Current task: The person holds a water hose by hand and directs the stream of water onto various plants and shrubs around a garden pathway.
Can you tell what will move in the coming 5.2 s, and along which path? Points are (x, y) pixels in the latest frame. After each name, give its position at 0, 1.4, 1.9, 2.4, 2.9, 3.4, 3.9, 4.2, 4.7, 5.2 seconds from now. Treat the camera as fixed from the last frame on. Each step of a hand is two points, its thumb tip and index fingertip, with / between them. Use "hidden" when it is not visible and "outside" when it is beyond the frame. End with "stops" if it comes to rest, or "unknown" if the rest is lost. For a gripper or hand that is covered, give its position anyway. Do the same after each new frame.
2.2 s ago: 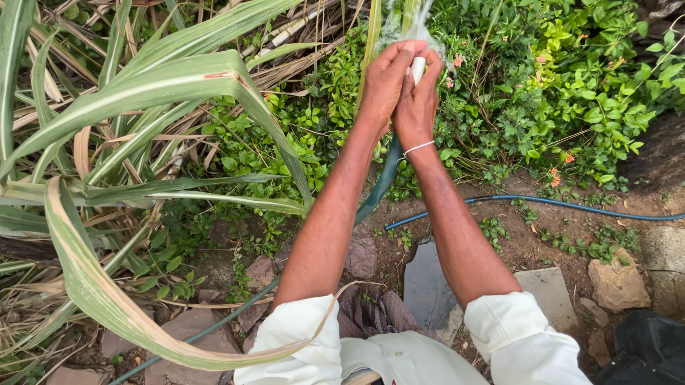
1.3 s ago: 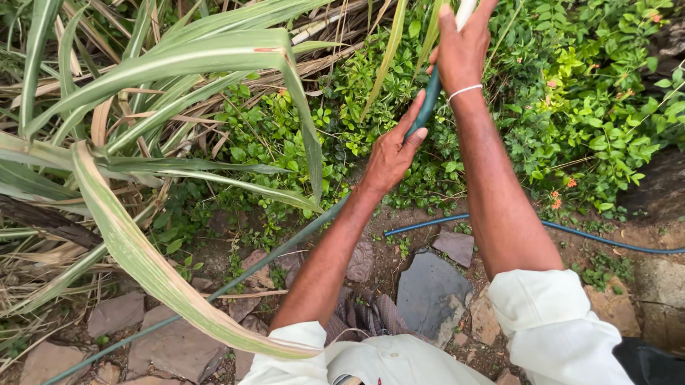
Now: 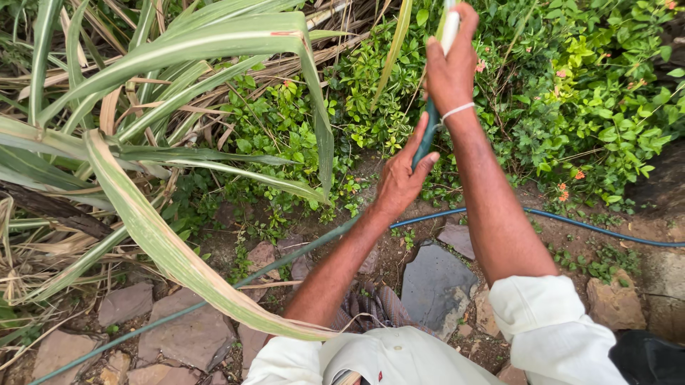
green garden hose with white nozzle: (427, 137) (420, 209) (426, 219) (434, 233) (406, 236) (417, 222) (439, 217) (422, 223) (382, 226) (374, 228)
left hand: (437, 158)/(420, 118) (423, 230)/(415, 193) (429, 241)/(421, 203) (433, 256)/(429, 220) (408, 259)/(399, 223) (417, 241)/(410, 206) (439, 236)/(435, 196) (426, 240)/(416, 199) (392, 237)/(376, 201) (385, 239)/(366, 204)
right hand: (432, 40)/(454, 10) (426, 142)/(446, 124) (431, 154)/(452, 138) (443, 174)/(464, 161) (407, 180)/(425, 166) (424, 146)/(447, 127) (456, 143)/(484, 123) (430, 148)/(454, 126) (375, 148)/(393, 122) (360, 152)/(376, 124)

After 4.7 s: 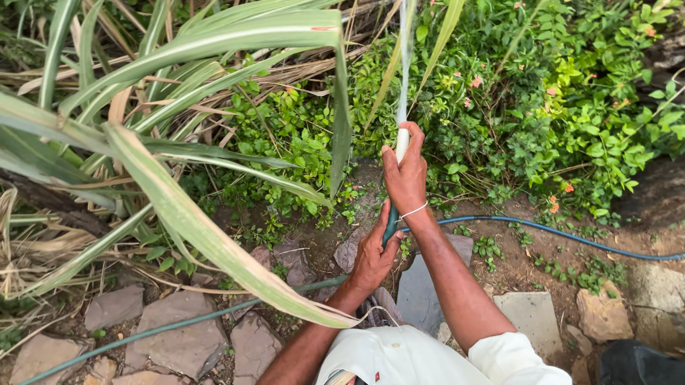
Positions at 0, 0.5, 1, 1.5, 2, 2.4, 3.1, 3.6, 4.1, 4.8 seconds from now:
green garden hose with white nozzle: (391, 224) (383, 226) (383, 224) (406, 221) (392, 225) (412, 226) (447, 253) (444, 275) (481, 267) (446, 209)
left hand: (400, 236)/(385, 200) (393, 237)/(374, 203) (393, 233)/(373, 202) (412, 234)/(399, 198) (399, 239)/(384, 204) (416, 241)/(406, 204) (440, 270)/(451, 233) (445, 288)/(457, 256) (464, 283)/(470, 264) (434, 228)/(436, 200)
right hand: (386, 147)/(405, 124) (372, 151)/(388, 125) (365, 151)/(380, 123) (407, 144)/(427, 123) (384, 155)/(401, 132) (416, 153)/(438, 133) (483, 204)/(508, 200) (473, 241)/(491, 240) (537, 223)/(568, 222) (488, 149)/(505, 149)

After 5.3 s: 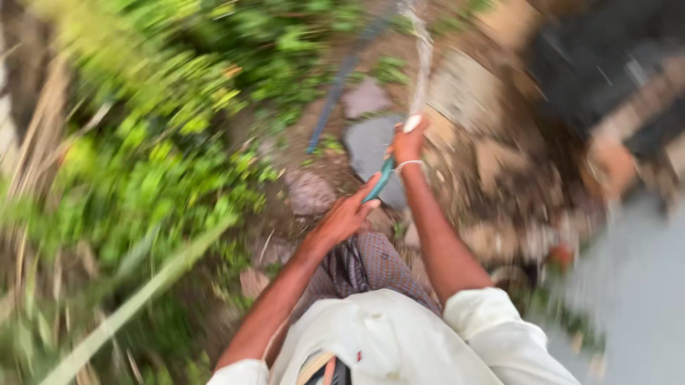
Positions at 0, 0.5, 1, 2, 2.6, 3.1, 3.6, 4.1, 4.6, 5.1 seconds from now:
green garden hose with white nozzle: (381, 181) (419, 242) (434, 279) (447, 295) (427, 283) (436, 287) (428, 300) (426, 310) (425, 311) (420, 304)
left hand: (375, 205)/(375, 174) (416, 255)/(442, 241) (423, 285)/(446, 278) (435, 300)/(459, 294) (416, 287)/(438, 282) (420, 290)/(441, 283) (414, 302)/(438, 301) (413, 311)/(434, 308) (412, 311)/(433, 309) (407, 303)/(429, 302)
right hand: (398, 122)/(421, 112) (454, 229)/(468, 239) (466, 275)/(474, 287) (488, 301)/(502, 318) (463, 285)/(471, 299) (477, 293)/(487, 307) (463, 309)/(471, 325) (463, 322)/(470, 337) (462, 325)/(469, 340) (453, 317)/(460, 332)

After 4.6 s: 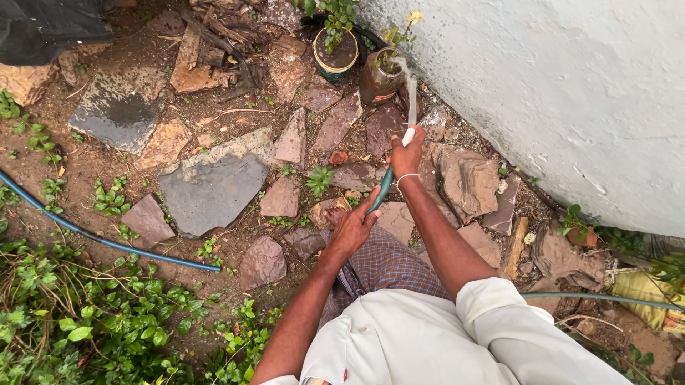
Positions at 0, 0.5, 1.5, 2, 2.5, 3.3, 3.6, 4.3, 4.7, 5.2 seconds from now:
green garden hose with white nozzle: (383, 189) (377, 193) (346, 199) (380, 201) (377, 207) (347, 215) (347, 213) (341, 220) (373, 213) (345, 217)
left hand: (380, 213)/(376, 186) (373, 219)/(370, 191) (346, 228)/(337, 201) (373, 229)/(371, 202) (370, 237)/(368, 208) (345, 245)/(338, 217) (343, 241)/(336, 212) (338, 250)/(331, 225) (363, 243)/(361, 216) (342, 248)/(335, 224)
right hand: (395, 138)/(412, 126) (389, 147)/(405, 134) (345, 144)/(360, 128) (390, 151)/(407, 141) (389, 163)/(407, 152) (353, 158)/(369, 142) (356, 147)/(372, 132) (344, 169)/(357, 156) (388, 164)/(404, 155) (348, 165)/(359, 152)

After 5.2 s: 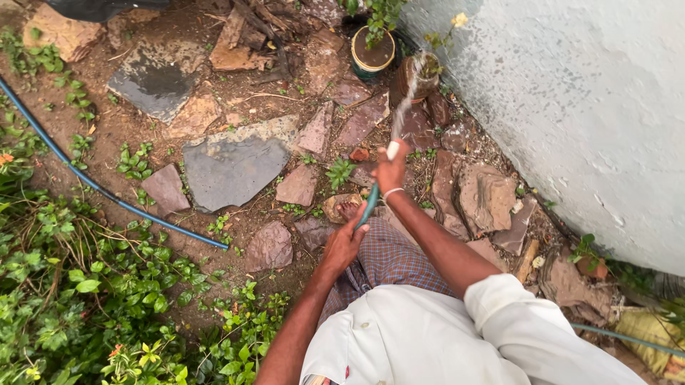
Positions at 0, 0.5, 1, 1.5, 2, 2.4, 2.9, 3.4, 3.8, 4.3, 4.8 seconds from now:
green garden hose with white nozzle: (371, 201) (355, 185) (339, 213) (334, 244) (324, 249) (338, 246) (327, 252) (284, 251) (153, 285) (53, 265) (30, 323)
left hand: (366, 230)/(362, 206) (354, 209)/(346, 183) (336, 240)/(328, 218) (331, 270)/(324, 250) (322, 278)/(315, 257) (330, 273)/(325, 254) (319, 276)/(315, 257) (283, 281)/(275, 263) (179, 282)/(148, 289) (92, 251)/(71, 272) (67, 295)/(49, 325)
right hand: (380, 152)/(393, 141) (363, 119)/(378, 104) (333, 174)/(349, 163) (331, 214)/(344, 208) (319, 223)/(336, 213) (336, 220)/(349, 224) (329, 229)/(337, 236) (275, 220)/(283, 224) (54, 269)/(32, 244) outside outside

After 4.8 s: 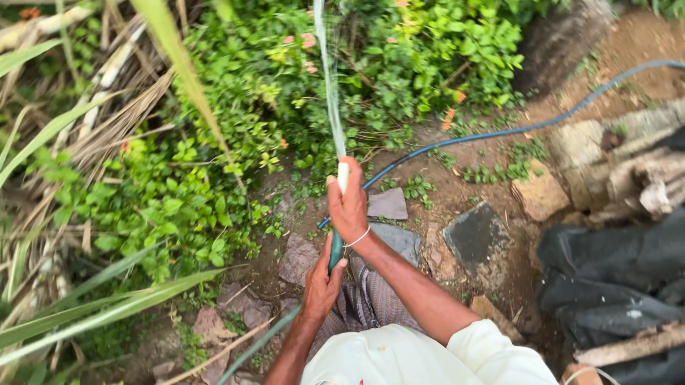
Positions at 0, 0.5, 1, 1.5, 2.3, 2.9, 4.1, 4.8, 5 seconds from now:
green garden hose with white nozzle: (336, 247) (304, 239) (325, 251) (300, 263) (309, 278) (227, 319) (259, 258) (265, 276) (288, 279)
left hand: (343, 261)/(328, 232) (315, 254)/(296, 224) (332, 271)/(325, 246) (313, 268)/(308, 256) (318, 288)/(317, 283) (239, 325)/(247, 314) (268, 263)/(248, 220) (277, 274)/(265, 236) (299, 280)/(292, 240)
right hand: (331, 178)/(345, 157) (294, 169)/(307, 147) (330, 186)/(345, 170) (279, 203)/(288, 182) (287, 218)/(301, 195) (184, 260)/(187, 233) (241, 172)/(256, 150) (262, 199)/(281, 178) (296, 203)/(317, 184)

